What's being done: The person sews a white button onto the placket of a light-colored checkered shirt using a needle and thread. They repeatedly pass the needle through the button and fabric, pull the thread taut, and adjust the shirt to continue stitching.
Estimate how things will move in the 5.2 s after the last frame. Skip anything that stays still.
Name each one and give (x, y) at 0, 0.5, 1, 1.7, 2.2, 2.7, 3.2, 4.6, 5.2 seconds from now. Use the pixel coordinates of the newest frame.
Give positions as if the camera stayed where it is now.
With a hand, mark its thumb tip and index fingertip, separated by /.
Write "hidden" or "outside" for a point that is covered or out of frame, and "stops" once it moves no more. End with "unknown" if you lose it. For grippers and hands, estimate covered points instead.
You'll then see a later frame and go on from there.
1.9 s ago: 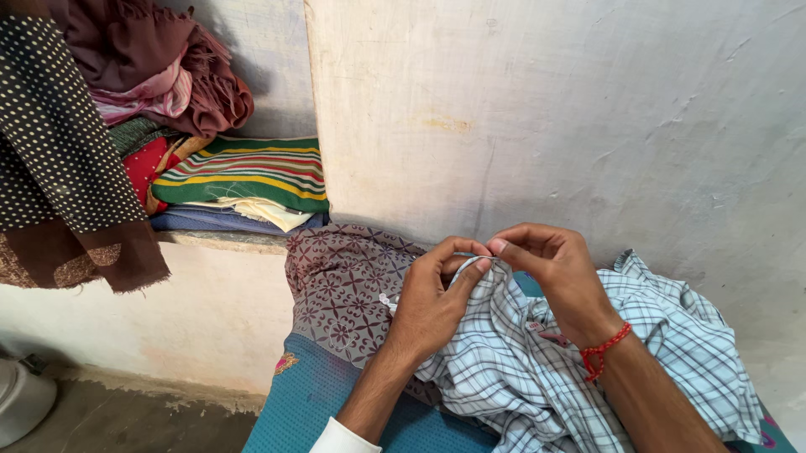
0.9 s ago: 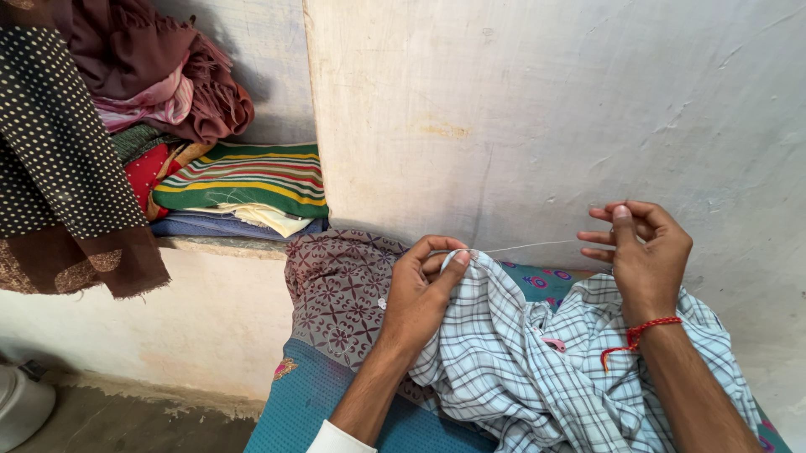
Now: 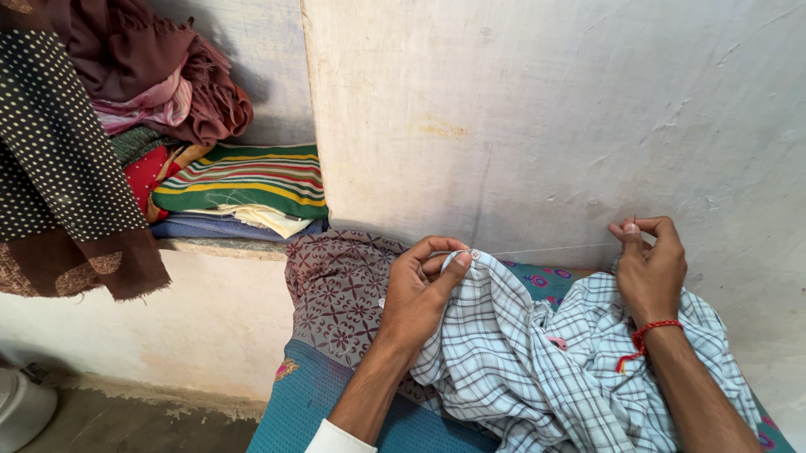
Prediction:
sewing needle with white thread: (631, 221) (496, 255) (490, 261) (490, 262) (489, 262) (489, 263) (484, 261) (477, 261) (475, 258)
left hand: (469, 257)/(470, 251) (479, 267)/(482, 258) (480, 270)/(481, 262) (479, 270)/(480, 263) (480, 269)/(480, 261) (480, 271)/(481, 261) (476, 269)/(477, 262) (466, 263)/(458, 257) (463, 270)/(467, 259)
right hand: (630, 223)/(629, 229) (519, 261)/(502, 251) (514, 270)/(494, 262) (516, 279)/(493, 267) (511, 277)/(492, 268) (504, 285)/(482, 275) (495, 270)/(482, 255) (490, 271)/(488, 235) (477, 269)/(484, 245)

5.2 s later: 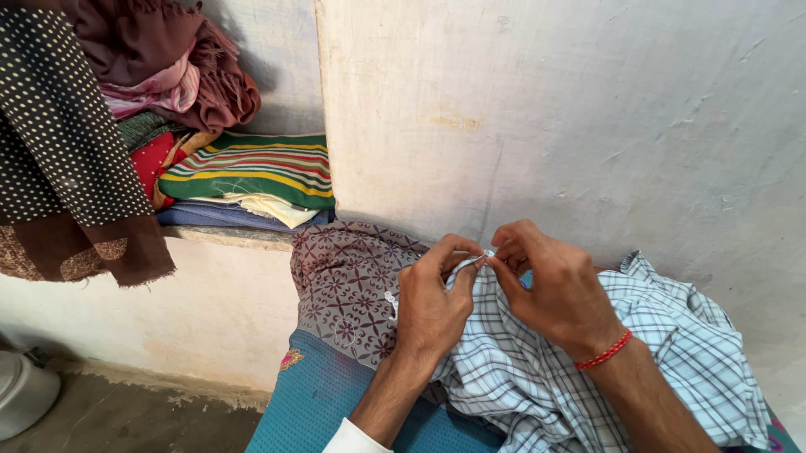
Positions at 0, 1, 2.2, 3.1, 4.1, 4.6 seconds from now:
sewing needle with white thread: (487, 252) (500, 237) (609, 204) (589, 220) (508, 260) (506, 260)
left hand: (475, 263)/(480, 253) (501, 273)/(508, 262) (503, 271)/(509, 259) (503, 272)/(510, 263) (501, 272)/(501, 262) (498, 271)/(500, 264)
right hand: (489, 263)/(497, 239) (514, 252)/(505, 262) (608, 210)/(612, 219) (597, 228)/(596, 231) (531, 278)/(507, 263) (528, 280)/(505, 265)

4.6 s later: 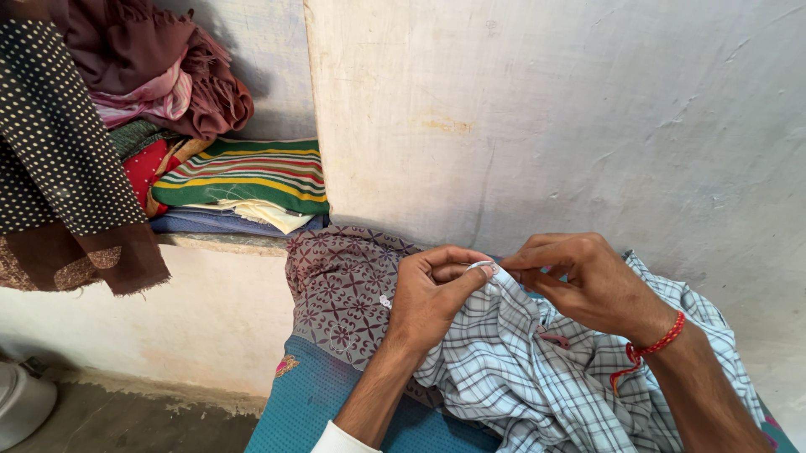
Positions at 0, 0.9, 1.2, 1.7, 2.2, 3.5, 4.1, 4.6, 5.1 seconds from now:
sewing needle with white thread: (497, 262) (492, 259) (484, 260) (483, 267) (470, 268) (499, 262) (530, 254) (526, 268) (504, 243)
left hand: (489, 272)/(491, 265) (487, 268)/(488, 263) (483, 268)/(485, 263) (470, 272)/(468, 270) (461, 270)/(460, 268) (464, 246)/(464, 236) (456, 255)/(456, 248) (457, 264)/(456, 254) (485, 261)/(490, 248)
right hand: (519, 281)/(496, 267) (516, 273)/(490, 247) (492, 273)/(487, 257) (494, 277)/(493, 263) (481, 278)/(483, 269) (516, 282)/(498, 252) (550, 272)/(537, 257) (551, 283)/(540, 269) (522, 254)/(513, 238)

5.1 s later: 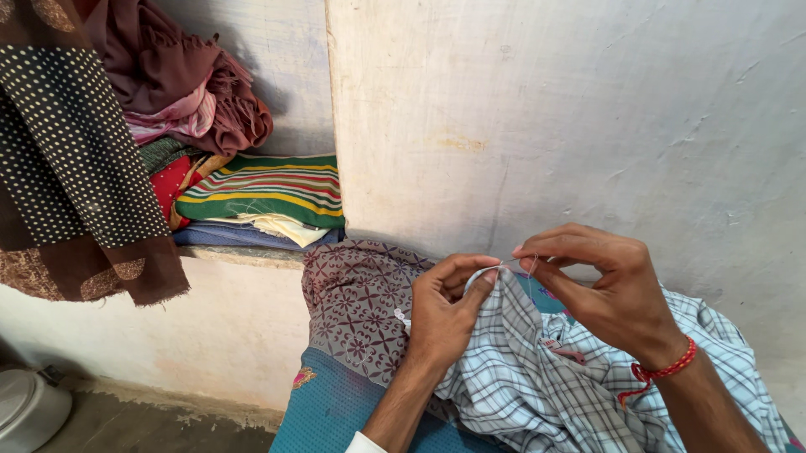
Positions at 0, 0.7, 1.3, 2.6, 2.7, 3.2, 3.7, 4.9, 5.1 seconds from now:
sewing needle with white thread: (511, 258) (499, 262) (496, 267) (498, 263) (499, 266) (517, 300) (516, 300) (513, 283) (511, 282)
left hand: (493, 276)/(498, 263) (487, 271)/(485, 259) (484, 269)/(482, 257) (489, 275)/(489, 263) (493, 279)/(494, 270) (502, 309)/(490, 280) (501, 309)/(494, 278) (499, 300)/(496, 274) (498, 297)/(497, 274)
right hand: (530, 270)/(520, 253) (519, 278)/(518, 265) (509, 285)/(509, 271) (523, 260)/(502, 258) (518, 267)/(501, 266) (526, 296)/(513, 298) (523, 301)/(522, 306) (519, 280)/(519, 284) (521, 279)/(519, 283)

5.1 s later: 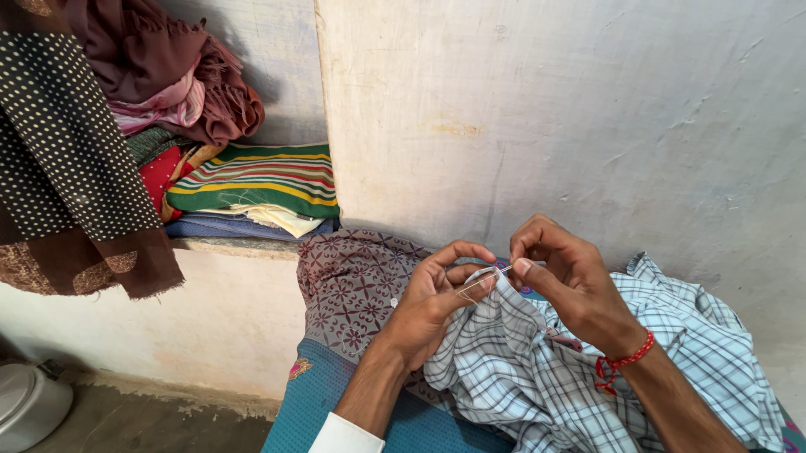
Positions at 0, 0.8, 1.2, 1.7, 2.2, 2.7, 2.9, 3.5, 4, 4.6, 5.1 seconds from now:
left hand: (493, 285)/(493, 261) (492, 289)/(495, 266) (492, 289)/(486, 269) (493, 297)/(489, 280) (490, 294)/(488, 277) (491, 291)/(487, 275) (491, 290)/(486, 275) (487, 284)/(480, 267) (488, 287)/(484, 271) stops
right hand: (516, 265)/(514, 270) (518, 277)/(501, 255) (516, 283)/(507, 279) (524, 274)/(515, 282) (528, 274)/(520, 278) (528, 276)/(523, 278) (527, 276)/(522, 278) (537, 268)/(520, 290) (518, 280)/(507, 266) (517, 274)/(508, 255) (515, 279)/(508, 266)

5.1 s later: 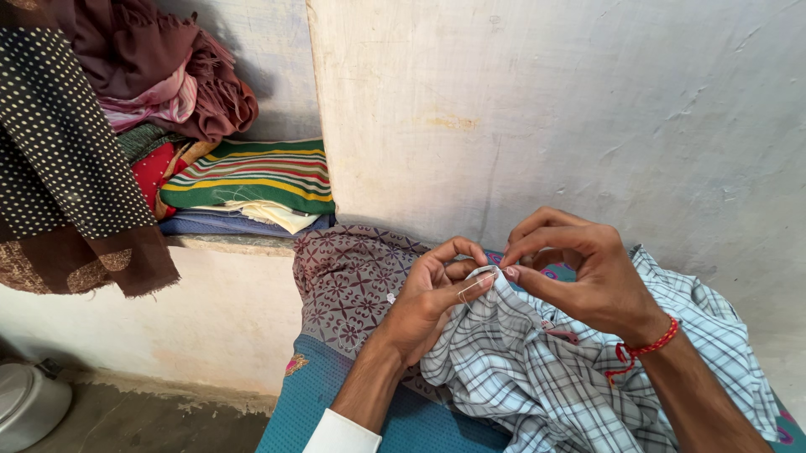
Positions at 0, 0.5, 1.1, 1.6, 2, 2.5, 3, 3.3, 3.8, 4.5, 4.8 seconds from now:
sewing needle with white thread: (502, 268) (531, 255) (523, 264) (522, 264) (536, 255) (643, 171) (716, 184) (724, 187) (708, 179) (702, 169) (709, 172)
left hand: (490, 283)/(484, 265) (492, 284)/(492, 268) (493, 287)/(493, 271) (492, 285)/(492, 271) (495, 288)/(496, 273) (469, 270)/(473, 257) (464, 270)/(469, 257) (458, 272)/(462, 261) (453, 279)/(463, 280) (479, 303)/(472, 296) (472, 307)/(467, 300)
right hand: (512, 275)/(505, 262) (543, 256)/(536, 250) (539, 267)/(535, 262) (535, 277)/(524, 250) (553, 257)/(546, 246) (675, 186)/(671, 189) (727, 196)/(715, 184) (728, 168)/(722, 177) (709, 177)/(706, 179) (706, 172)/(698, 174) (712, 173)/(705, 176)

